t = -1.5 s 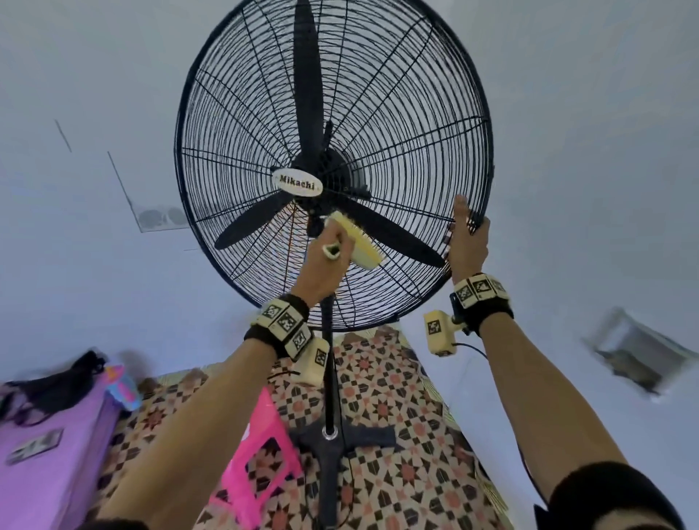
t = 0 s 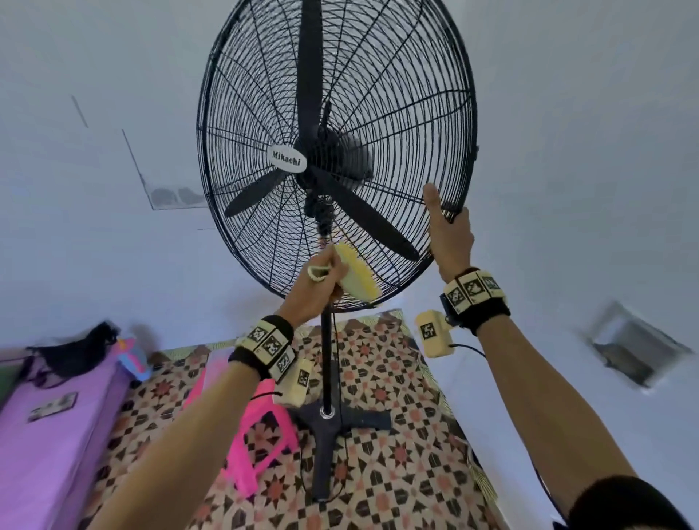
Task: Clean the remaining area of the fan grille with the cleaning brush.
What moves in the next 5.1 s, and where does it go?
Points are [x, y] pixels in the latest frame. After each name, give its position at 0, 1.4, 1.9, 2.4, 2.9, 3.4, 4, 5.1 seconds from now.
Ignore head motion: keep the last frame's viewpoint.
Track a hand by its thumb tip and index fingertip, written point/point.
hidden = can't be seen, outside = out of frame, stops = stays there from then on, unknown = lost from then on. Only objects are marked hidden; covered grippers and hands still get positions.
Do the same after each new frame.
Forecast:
yellow-green cleaning brush: [353, 273] [391, 305] [389, 298] [368, 284] [324, 221] [314, 181] [320, 166] [330, 181]
black pedestal fan: [324, 158] [349, 165] [357, 165] [362, 163] [350, 162] [322, 155] stops
left hand: [343, 263]/[341, 267] [395, 310]/[384, 308] [405, 307]/[394, 321] [370, 293]/[366, 302] [317, 224]/[312, 227] [305, 182]/[302, 184] [311, 170]/[301, 173] [322, 184]/[313, 184]
right hand: [432, 187]/[463, 206] [420, 199]/[435, 220] [412, 208]/[431, 218] [417, 207]/[434, 216] [420, 205]/[438, 219] [438, 191]/[463, 207] [436, 193]/[469, 212] [436, 195]/[472, 214]

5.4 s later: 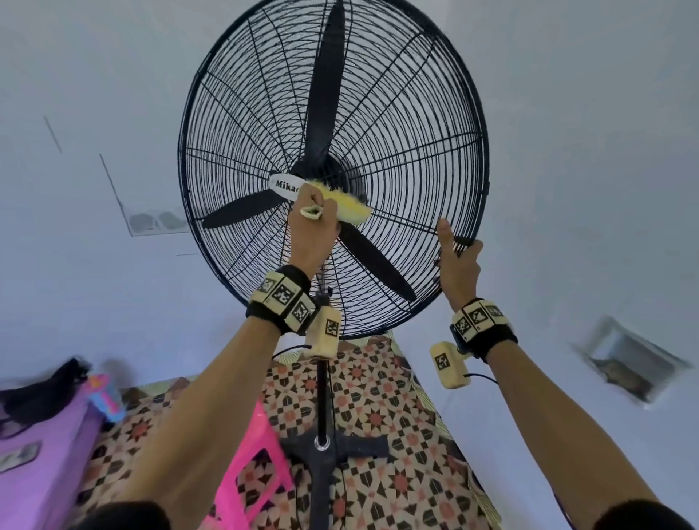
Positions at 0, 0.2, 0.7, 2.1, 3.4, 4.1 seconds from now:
yellow-green cleaning brush: [336, 204] [345, 233] [353, 237] [397, 243] [428, 252] [390, 327]
black pedestal fan: [323, 184] [325, 182] [326, 182] [325, 186] [345, 195] [356, 196]
left hand: [330, 204]/[320, 209] [340, 235]/[330, 235] [344, 229]/[336, 230] [388, 247]/[378, 250] [426, 266]/[418, 276] [393, 357]/[399, 354]
right hand: [446, 223]/[477, 237] [449, 217]/[473, 234] [443, 220]/[477, 239] [457, 230]/[447, 241] [456, 227]/[428, 249] [461, 228]/[425, 256]

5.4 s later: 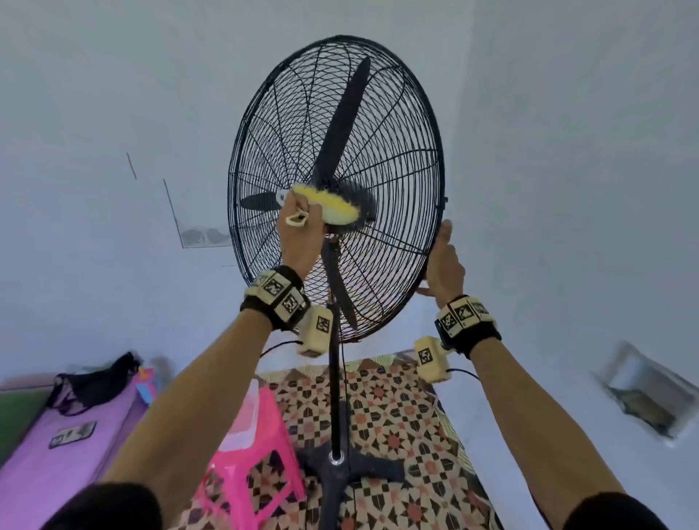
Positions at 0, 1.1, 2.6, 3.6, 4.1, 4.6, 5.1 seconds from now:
yellow-green cleaning brush: [325, 207] [313, 209] [368, 243] [388, 246] [358, 243] [371, 232] [394, 252]
black pedestal fan: [329, 202] [324, 200] [329, 200] [329, 203] [351, 203] [366, 201] [370, 204]
left hand: [316, 208]/[311, 214] [303, 204]/[300, 208] [355, 243]/[351, 246] [372, 249]/[367, 255] [342, 241]/[341, 243] [351, 232]/[352, 236] [388, 258]/[394, 264]
right hand: [450, 218]/[430, 245] [427, 200]/[436, 215] [431, 208]/[437, 222] [438, 212]/[426, 216] [443, 204]/[423, 215] [449, 208]/[421, 223] [438, 210]/[419, 223]

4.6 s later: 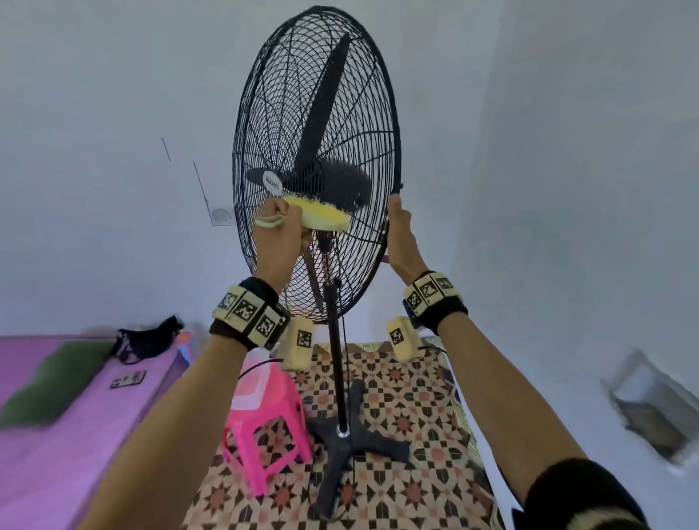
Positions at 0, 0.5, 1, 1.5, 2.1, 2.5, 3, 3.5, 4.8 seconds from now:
yellow-green cleaning brush: [315, 215] [324, 237] [349, 242] [323, 229] [320, 215] [298, 204] [292, 176] [316, 174] [331, 192]
black pedestal fan: [316, 184] [321, 187] [321, 186] [320, 188] [296, 184] [277, 177] [286, 178] [301, 178] [308, 177]
left hand: [295, 215]/[290, 219] [321, 243]/[318, 249] [341, 250]/[338, 255] [305, 225]/[302, 230] [314, 227]/[320, 221] [294, 203]/[269, 203] [274, 178]/[284, 166] [293, 189]/[309, 173] [314, 188]/[329, 176]
right hand: [395, 191]/[384, 207] [386, 193]/[383, 207] [383, 192]/[381, 209] [386, 190]/[380, 207] [339, 222]/[338, 201] [315, 203]/[324, 205] [355, 214]/[393, 188] [391, 202]/[436, 177] [408, 188]/[453, 207]

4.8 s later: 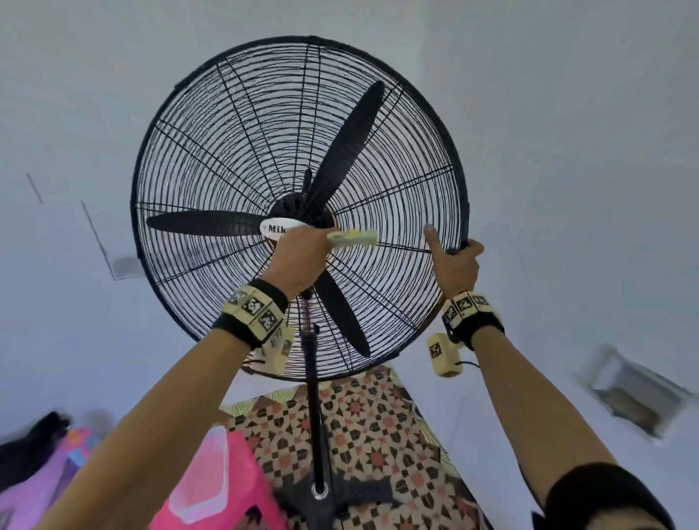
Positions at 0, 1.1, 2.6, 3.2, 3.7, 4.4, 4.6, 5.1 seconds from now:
yellow-green cleaning brush: [349, 238] [370, 239] [397, 194] [397, 237] [410, 213] [434, 237] [439, 195] [448, 165]
black pedestal fan: [300, 221] [301, 222] [300, 221] [302, 221] [301, 222] [306, 223] [304, 223] [319, 225]
left hand: [329, 236]/[343, 220] [342, 243]/[356, 229] [360, 217]/[378, 200] [371, 240]/[380, 230] [382, 226]/[388, 217] [399, 246]/[413, 234] [408, 206]/[412, 194] [415, 174]/[424, 156]
right hand: [430, 228]/[464, 242] [430, 231]/[465, 243] [451, 203]/[456, 219] [450, 204]/[453, 225] [473, 200]/[440, 226] [467, 205]/[427, 237] [470, 203]/[431, 230] [454, 217]/[430, 246]

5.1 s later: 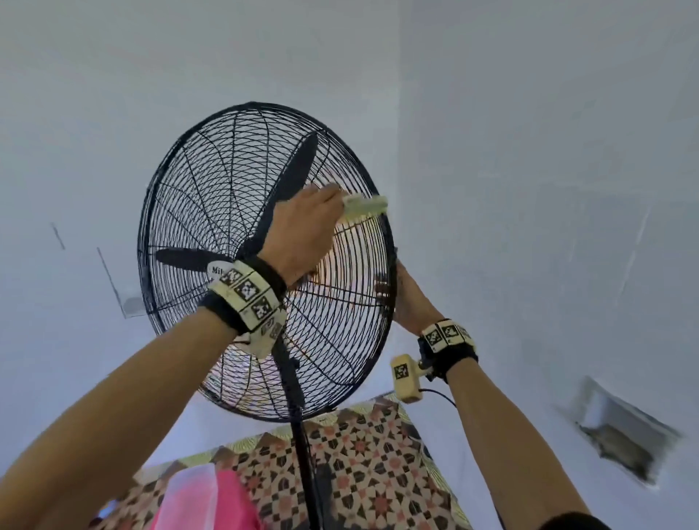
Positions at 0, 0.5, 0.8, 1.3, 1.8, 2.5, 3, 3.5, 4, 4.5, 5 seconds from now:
yellow-green cleaning brush: [362, 208] [376, 201] [388, 272] [394, 211] [395, 229] [389, 257] [402, 238] [416, 181] [401, 182] [402, 191] [381, 194]
black pedestal fan: [262, 266] [276, 268] [275, 267] [278, 267] [273, 266] [265, 267] stops
left hand: [330, 218]/[340, 202] [347, 205]/[358, 189] [364, 273]/[379, 255] [366, 225]/[377, 206] [370, 230]/[378, 213] [305, 226]/[337, 197] [298, 214]/[311, 181] [301, 231]/[300, 180] stops
right hand: [390, 253]/[372, 280] [393, 254]/[375, 285] [392, 259]/[372, 285] [393, 256]/[375, 285] [394, 259]/[376, 283] [398, 264]/[406, 274] [408, 245]/[413, 260] [428, 175]/[436, 176] [417, 167]/[425, 175] [416, 172]/[414, 182] [398, 186]/[401, 184]

